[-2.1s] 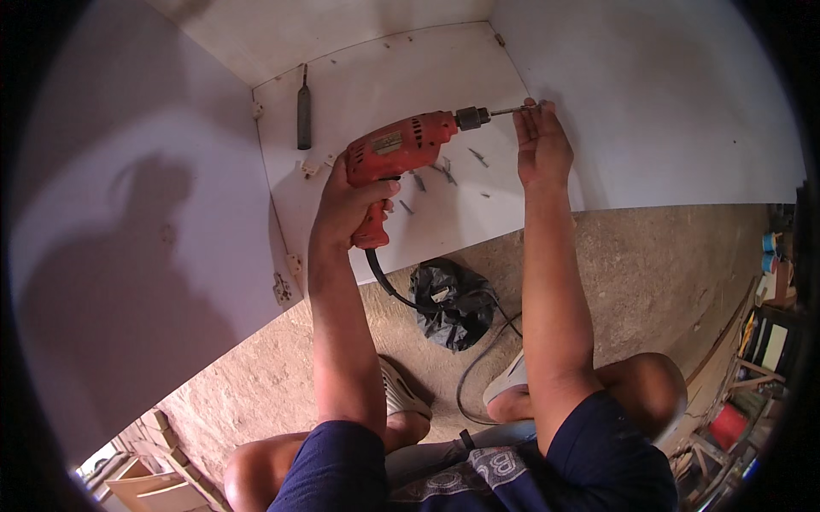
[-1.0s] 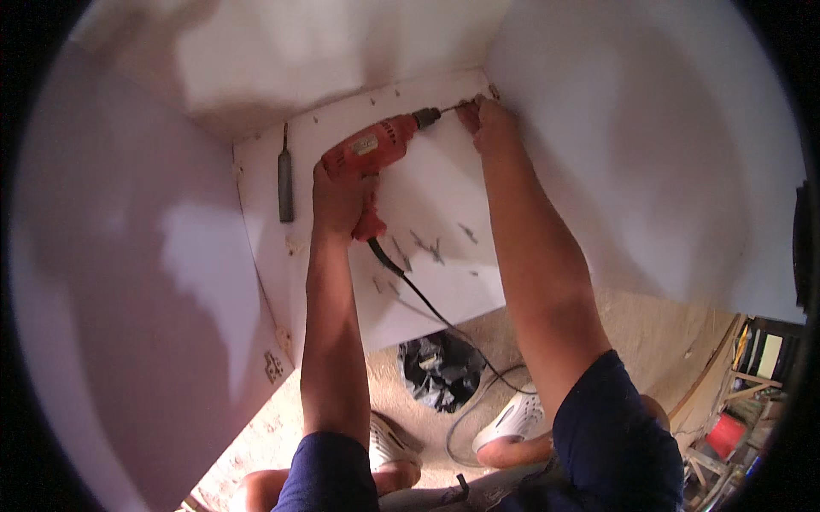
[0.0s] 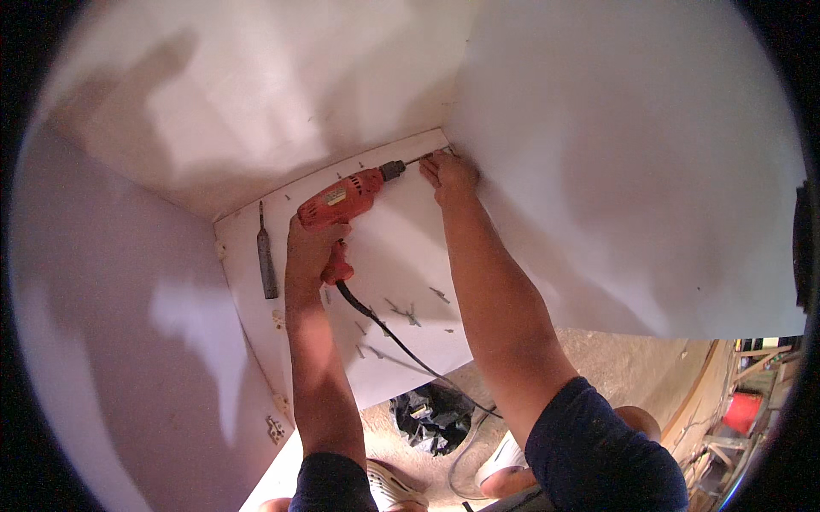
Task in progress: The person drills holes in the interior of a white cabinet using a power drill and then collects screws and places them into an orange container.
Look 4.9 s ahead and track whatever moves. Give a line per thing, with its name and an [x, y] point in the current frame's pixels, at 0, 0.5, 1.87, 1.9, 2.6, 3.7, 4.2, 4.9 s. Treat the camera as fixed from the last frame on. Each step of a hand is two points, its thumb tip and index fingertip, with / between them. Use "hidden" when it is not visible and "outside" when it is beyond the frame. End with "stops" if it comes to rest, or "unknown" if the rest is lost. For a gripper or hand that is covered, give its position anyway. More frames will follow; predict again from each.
red corded power drill: [341, 201] [342, 195] [334, 198] [336, 196] [346, 190] [337, 191] [346, 185] [350, 184]
left hand: [345, 229]/[338, 211] [346, 224]/[341, 208] [345, 223]/[339, 202] [339, 224]/[333, 203] [353, 223]/[345, 198] [341, 223]/[322, 202] [350, 215]/[333, 194] [353, 208]/[349, 194]
right hand: [435, 148]/[434, 148] [435, 150]/[434, 150] [442, 151]/[441, 151] [435, 152]/[434, 153] [410, 203]/[421, 192] [387, 215]/[399, 189] stops

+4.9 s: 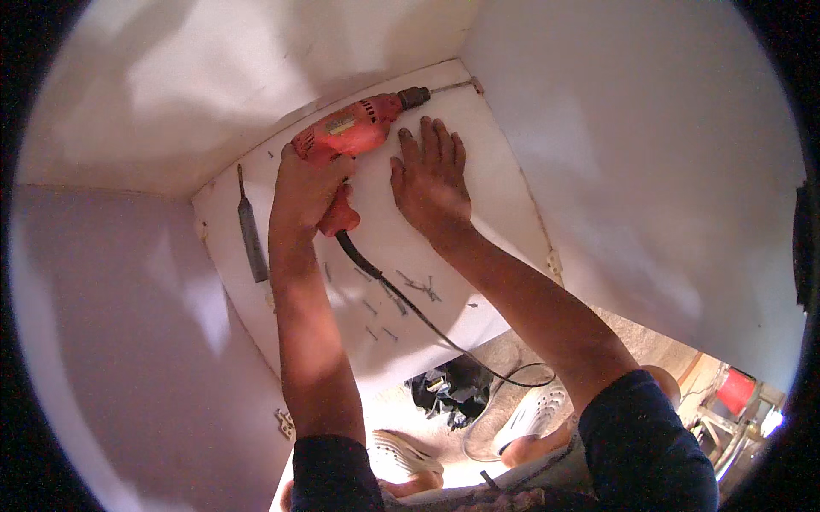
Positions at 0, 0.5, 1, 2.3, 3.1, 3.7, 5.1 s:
red corded power drill: [346, 131] [342, 163] [307, 203] [521, 277] [511, 275] [518, 278] [510, 280]
white plastic corner bracket: hidden hidden hidden [269, 295] [363, 199] [442, 74] [452, 85]
left hand: [351, 161]/[345, 143] [355, 195]/[322, 175] [321, 246]/[302, 221] [278, 294]/[248, 285] [338, 198]/[352, 187] [444, 87]/[442, 77] [446, 99]/[438, 86]
right hand: [395, 163]/[407, 131] [400, 153]/[426, 117] [404, 147]/[456, 90] [493, 235]/[504, 235] [487, 222]/[506, 209] [504, 222]/[515, 212] [505, 210]/[512, 212]

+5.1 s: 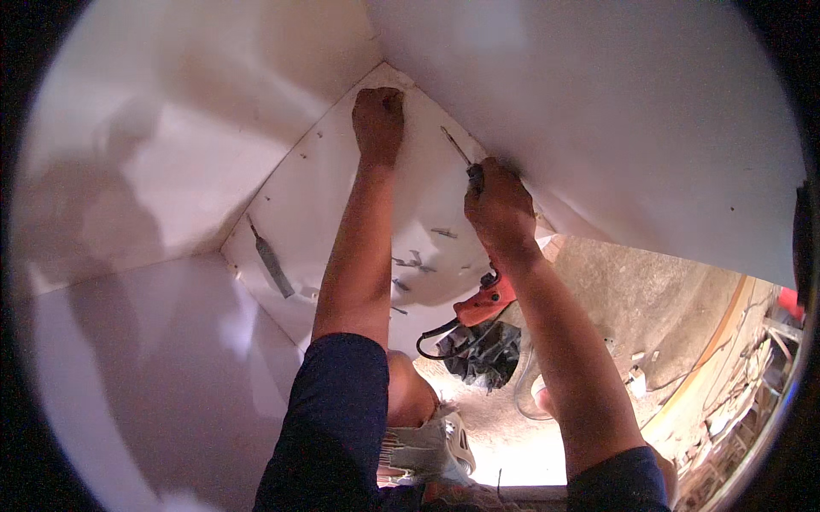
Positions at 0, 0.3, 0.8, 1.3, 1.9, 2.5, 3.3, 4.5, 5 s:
red corded power drill: [502, 237] [504, 236] [505, 236] [503, 236] [504, 236] [501, 236] [508, 236] [352, 178] [348, 166]
left hand: [401, 97]/[390, 89] [391, 100]/[394, 98] [389, 103]/[385, 94] [401, 91]/[400, 88] [402, 84]/[400, 79] [399, 85]/[397, 76] [519, 203]/[495, 207] [372, 189]/[331, 175] [366, 182]/[328, 162]
right hand: [477, 175]/[486, 175] [482, 182]/[491, 178] [484, 184]/[490, 173] [483, 185]/[490, 175] [484, 187]/[492, 176] [481, 185]/[488, 175] [531, 236]/[564, 219] [347, 249]/[364, 223] [343, 244]/[362, 208]

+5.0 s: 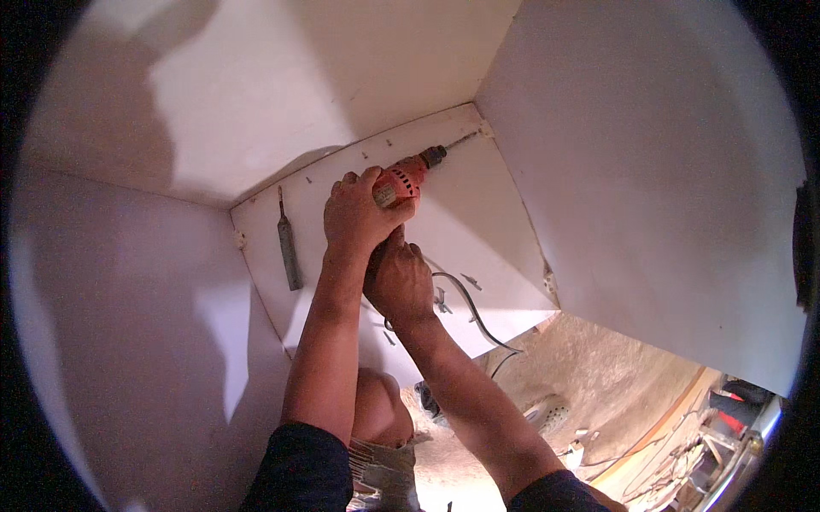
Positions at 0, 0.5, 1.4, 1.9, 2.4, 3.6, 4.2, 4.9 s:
red corded power drill: [396, 184] [397, 180] [395, 181] [396, 179] [398, 174] [397, 166] stops
left hand: [408, 206]/[376, 171] [409, 203]/[377, 168] [406, 205]/[376, 168] [406, 201]/[376, 166] [415, 196]/[380, 163] [416, 187]/[381, 153] [416, 186]/[382, 155] [417, 190]/[379, 166]
right hand: [365, 257]/[394, 230] [369, 249]/[395, 225] [364, 249]/[401, 222] [363, 248]/[401, 221] [362, 241]/[386, 234] [352, 236]/[380, 221] [351, 238]/[374, 222] [351, 248]/[372, 219]

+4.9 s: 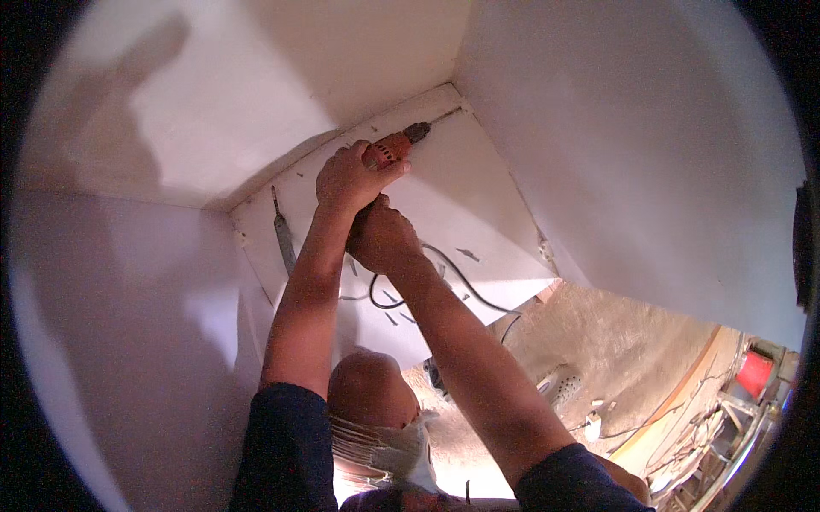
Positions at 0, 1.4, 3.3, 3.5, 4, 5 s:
red corded power drill: [383, 154] [573, 340] [578, 336] [580, 334] [578, 336] [603, 300]
bunch of loose screws: [400, 305] [400, 305] [429, 275] stops
left hand: [408, 172]/[370, 153] [343, 171]/[337, 157] [481, 269]/[422, 238] [487, 296]/[444, 268] [502, 318]/[488, 294] [505, 293]/[508, 263]
right hand: [350, 233]/[368, 205] [608, 353]/[603, 341] [567, 346]/[572, 324] [571, 339]/[577, 318] [567, 344]/[575, 322] [591, 300]/[600, 281]

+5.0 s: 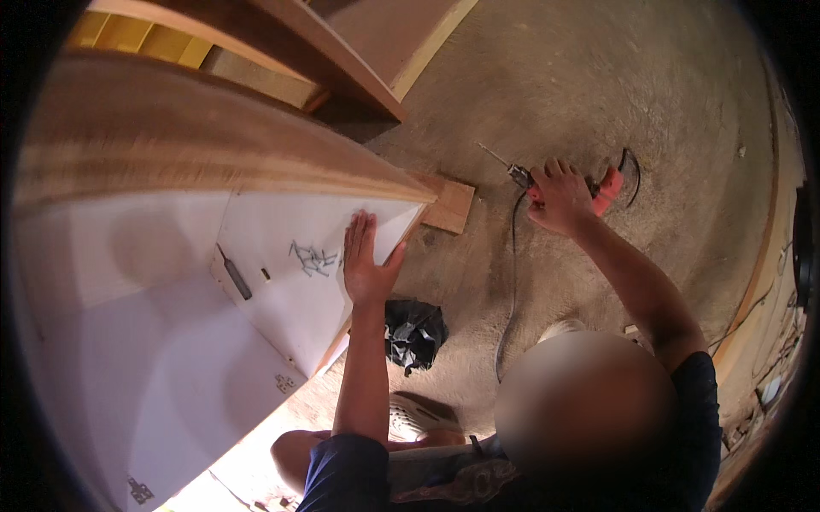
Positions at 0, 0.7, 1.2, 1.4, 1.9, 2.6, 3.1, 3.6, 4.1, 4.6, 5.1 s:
red corded power drill: [564, 196] [558, 198] [558, 185] [571, 173] hidden hidden hidden [628, 232] stops
white plastic corner bracket: [266, 273] [266, 273] [266, 273] [266, 273] [266, 273] [266, 273] [266, 273] [266, 273] [266, 273] [273, 259] [283, 436]
left hand: [397, 245]/[373, 218] [402, 259]/[367, 239] [410, 291]/[387, 268] [377, 340]/[350, 314] [314, 427]/[281, 398] [328, 465]/[286, 438] [321, 469]/[281, 443] [313, 461]/[272, 432] [310, 471]/[265, 441] [346, 491]/[298, 461] [290, 463]/[253, 439]
right hand: [538, 205]/[539, 176] [535, 191]/[548, 169] [529, 189]/[538, 166] [537, 185]/[539, 167] [493, 99]/[478, 69] [224, 103]/[267, 73] [234, 101]/[268, 62] [221, 112]/[263, 80] [366, 265]/[374, 235] [299, 269]/[276, 266] [285, 424]/[278, 409]

